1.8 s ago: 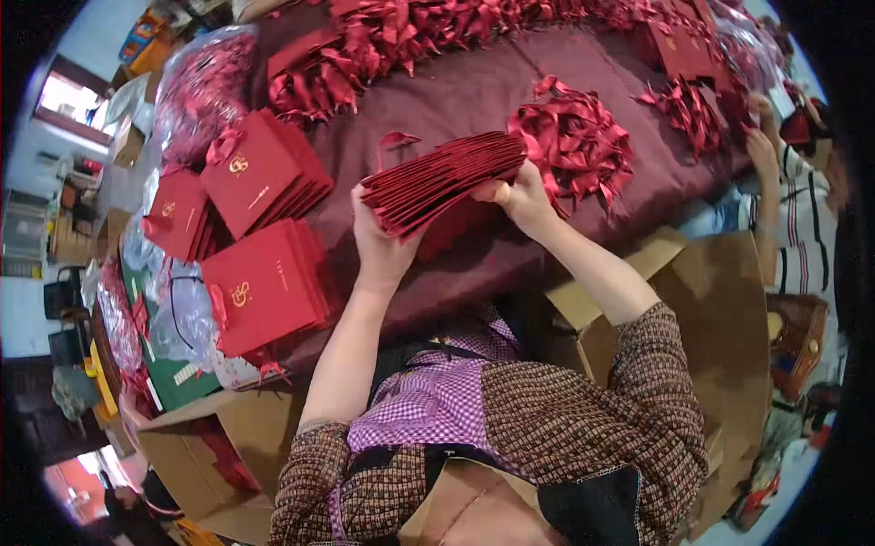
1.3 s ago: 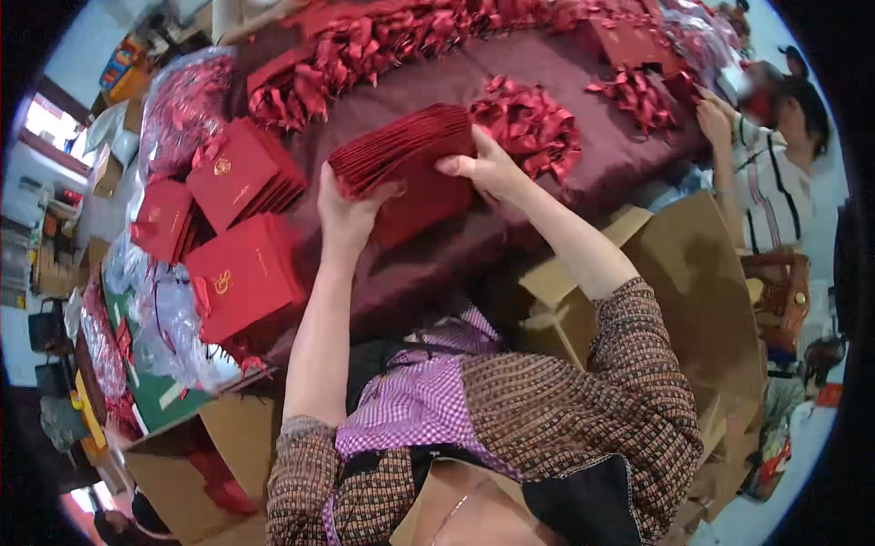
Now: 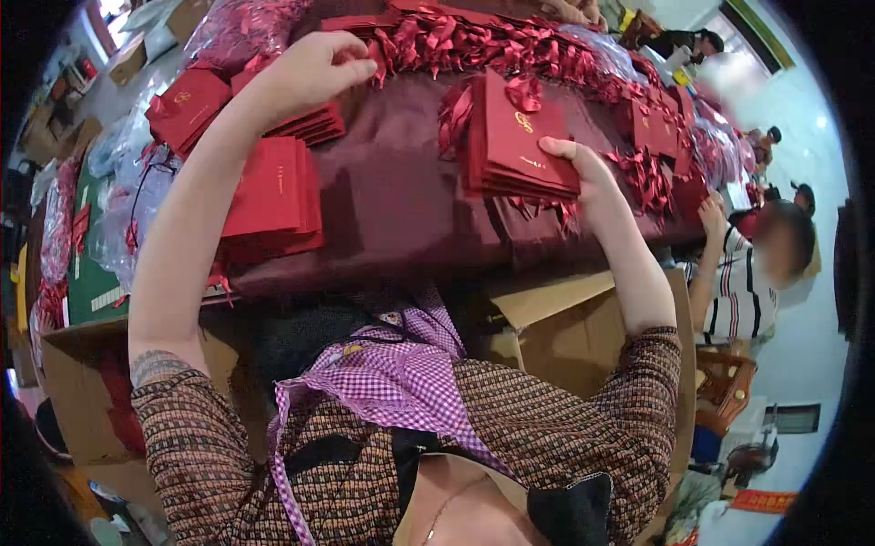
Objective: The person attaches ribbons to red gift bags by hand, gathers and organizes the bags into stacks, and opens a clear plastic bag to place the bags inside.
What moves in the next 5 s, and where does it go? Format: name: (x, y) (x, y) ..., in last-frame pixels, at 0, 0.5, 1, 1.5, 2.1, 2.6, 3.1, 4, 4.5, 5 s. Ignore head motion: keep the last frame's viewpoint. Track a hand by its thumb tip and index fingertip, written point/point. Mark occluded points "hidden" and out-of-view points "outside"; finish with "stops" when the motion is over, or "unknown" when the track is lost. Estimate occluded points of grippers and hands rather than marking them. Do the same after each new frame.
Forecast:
stack of red gift bags: (520, 139) (457, 112) (463, 140) (451, 49) (403, 110) (409, 116) (412, 111) (397, 97) stops
left hand: (377, 65)/(369, 59) (397, 99)/(399, 46) (353, 59)/(379, 52) (330, 21)/(336, 16) (385, 104)/(402, 80) (387, 140)/(405, 101) (398, 142)/(411, 104) (395, 111)/(415, 77) (484, 105)/(497, 78) (627, 121)/(610, 118)
right hand: (544, 141)/(529, 141) (491, 102)/(473, 107) (497, 125)/(476, 127) (476, 54)/(464, 56) (416, 96)/(411, 101) (418, 107)/(425, 109) (475, 175)/(474, 166) (521, 158)/(522, 146) (677, 160)/(680, 160) (651, 143)/(663, 155)

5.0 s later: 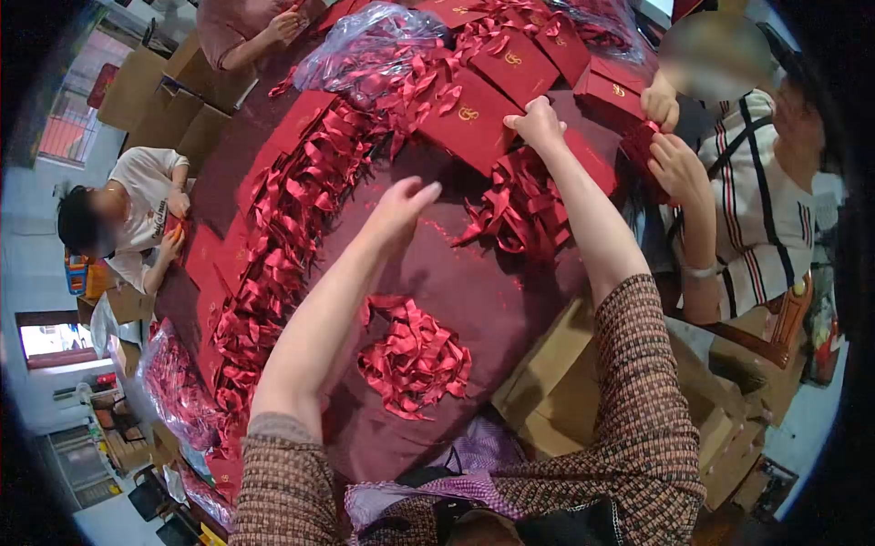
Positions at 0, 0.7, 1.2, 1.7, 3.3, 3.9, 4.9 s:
stack of red gift bags: (468, 120) (448, 114) (441, 113) (393, 194) outside outside outside
left hand: (436, 192)/(422, 186) (433, 108)/(434, 111) (425, 109)/(428, 109) (352, 212)/(368, 195) outside/(290, 535) (300, 542)/(294, 536) outside
right hand: (506, 120)/(536, 107) (485, 113)/(510, 103) (478, 114)/(502, 104) (450, 144)/(451, 147) outside/(369, 517) (391, 534)/(391, 500) outside/(375, 525)

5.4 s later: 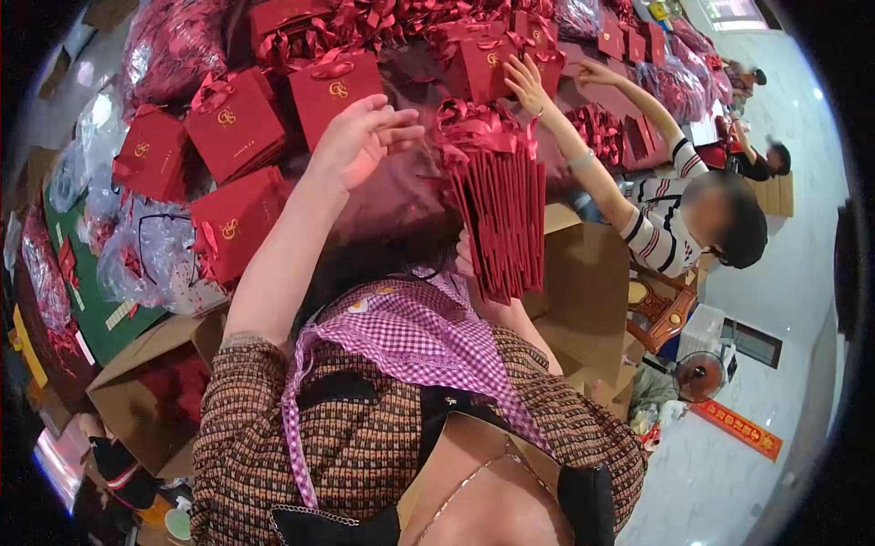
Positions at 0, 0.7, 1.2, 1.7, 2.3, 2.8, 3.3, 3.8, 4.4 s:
stack of red gift bags: (499, 218) (509, 219) (456, 204) (410, 175) (408, 187) (404, 186) (402, 183) stops
left hand: (384, 109)/(391, 104) (444, 173)/(447, 166) (341, 136)/(338, 125) (411, 172)/(415, 136) (404, 172)/(401, 163) (402, 166)/(384, 151) (387, 159)/(378, 143) (365, 149)/(369, 150) (401, 208)/(353, 130)
right hand: (480, 236)/(462, 235) (481, 224)/(469, 228) (480, 204)/(481, 178) (439, 194)/(438, 177) (436, 202)/(435, 183) (432, 204)/(433, 179) (433, 205)/(435, 175) (433, 204)/(435, 173) (431, 201)/(431, 164)

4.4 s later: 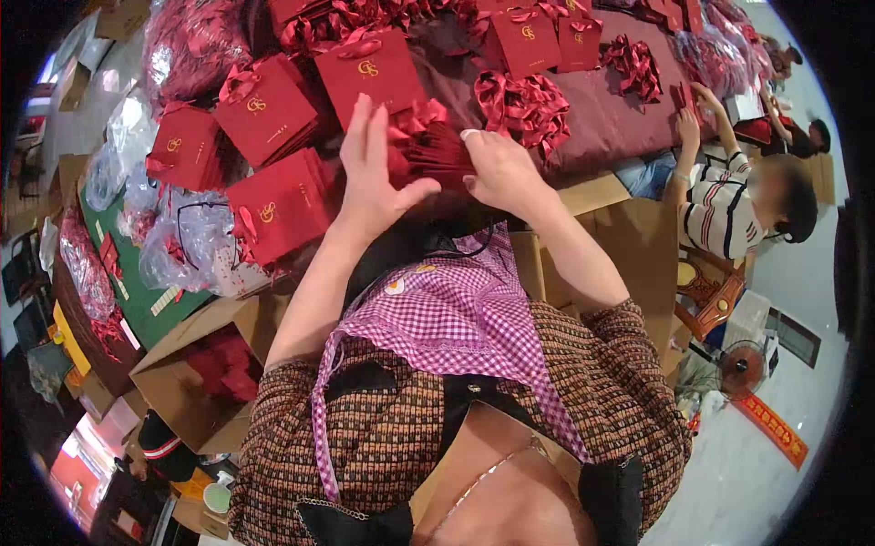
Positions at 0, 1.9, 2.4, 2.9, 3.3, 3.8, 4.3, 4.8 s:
stack of red gift bags: (436, 156) (480, 186) (461, 177) (476, 169) (496, 182) (629, 147) (429, 180) (462, 162)
left hand: (438, 183)/(381, 106) (442, 198)/(426, 126) (427, 162)/(435, 146) (455, 163)/(446, 146) (478, 159)/(483, 169) (505, 214)/(507, 203) (512, 236)/(524, 156) (440, 181)/(431, 110)
right hand: (472, 175)/(469, 137) (515, 186)/(514, 154) (480, 184)/(476, 158) (507, 167)/(496, 156) (517, 174)/(507, 176) (641, 147)/(642, 136) (461, 182)/(447, 160) (459, 147)/(442, 122)

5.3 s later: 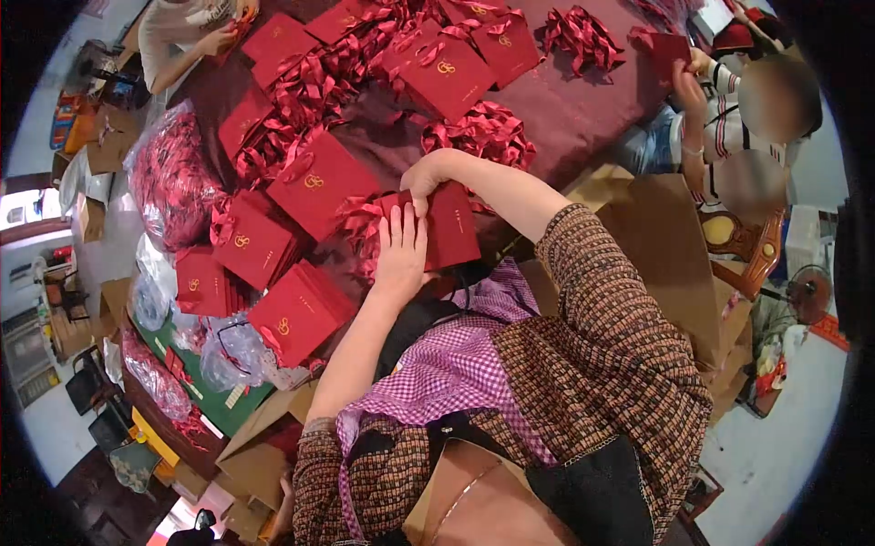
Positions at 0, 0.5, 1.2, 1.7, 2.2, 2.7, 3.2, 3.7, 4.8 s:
stack of red gift bags: (447, 75) (447, 75) (447, 75) (447, 75) (447, 75) (447, 75) (444, 74) (438, 52) (426, 61)
pile of red ribbons: (481, 139) (481, 139) (497, 134) (523, 131) (521, 153) stops
left hand: (436, 279)/(423, 217) (431, 263)/(420, 211) (432, 266)/(420, 210) (434, 264)/(419, 208) (436, 263)/(418, 208) (445, 268)/(415, 209) (453, 272)/(422, 210) (435, 147)/(417, 140) (415, 67)/(409, 71)
right hand: (425, 220)/(412, 215) (413, 185)/(404, 177) (470, 165)/(458, 154) (506, 144)/(500, 137) (491, 97)/(498, 68) (476, 88)/(484, 54) (483, 75)/(493, 59) (468, 39)/(471, 31) (456, 50)/(465, 41)

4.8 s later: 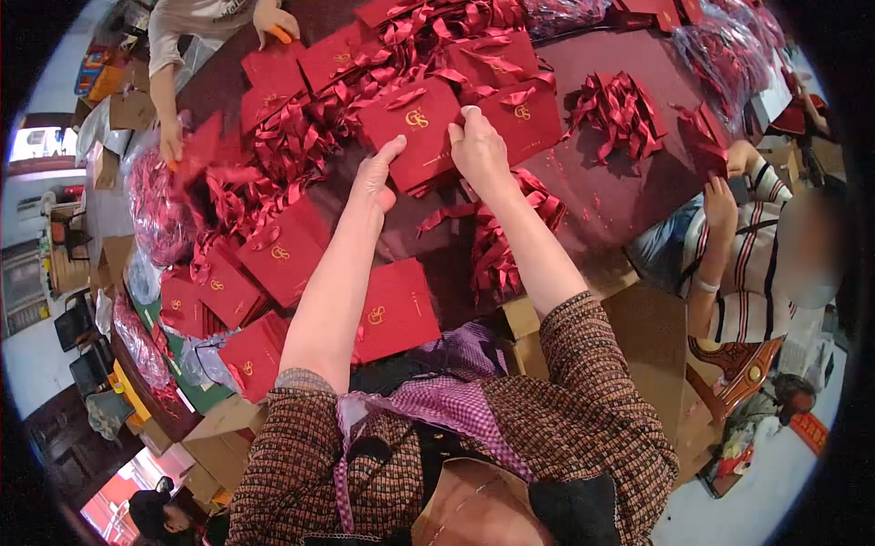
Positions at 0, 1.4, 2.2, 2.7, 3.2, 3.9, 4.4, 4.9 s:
stack of red gift bags: (417, 132) (382, 185) (381, 191) (365, 187) (367, 191) (360, 191) (360, 197) (361, 200)
left hand: (402, 140)/(400, 136) (361, 197)/(365, 171) (402, 219)/(401, 212) (434, 274)/(429, 258) (377, 236)/(342, 223) (356, 186)/(344, 184) (365, 185)/(348, 189) (360, 193)/(352, 197)
right hand: (452, 127)/(467, 113) (470, 145)/(443, 137) (405, 183)/(391, 140) (397, 181)/(388, 150) (403, 193)/(387, 162) (405, 186)/(382, 165) (401, 193)/(372, 175) (405, 198)/(378, 178)

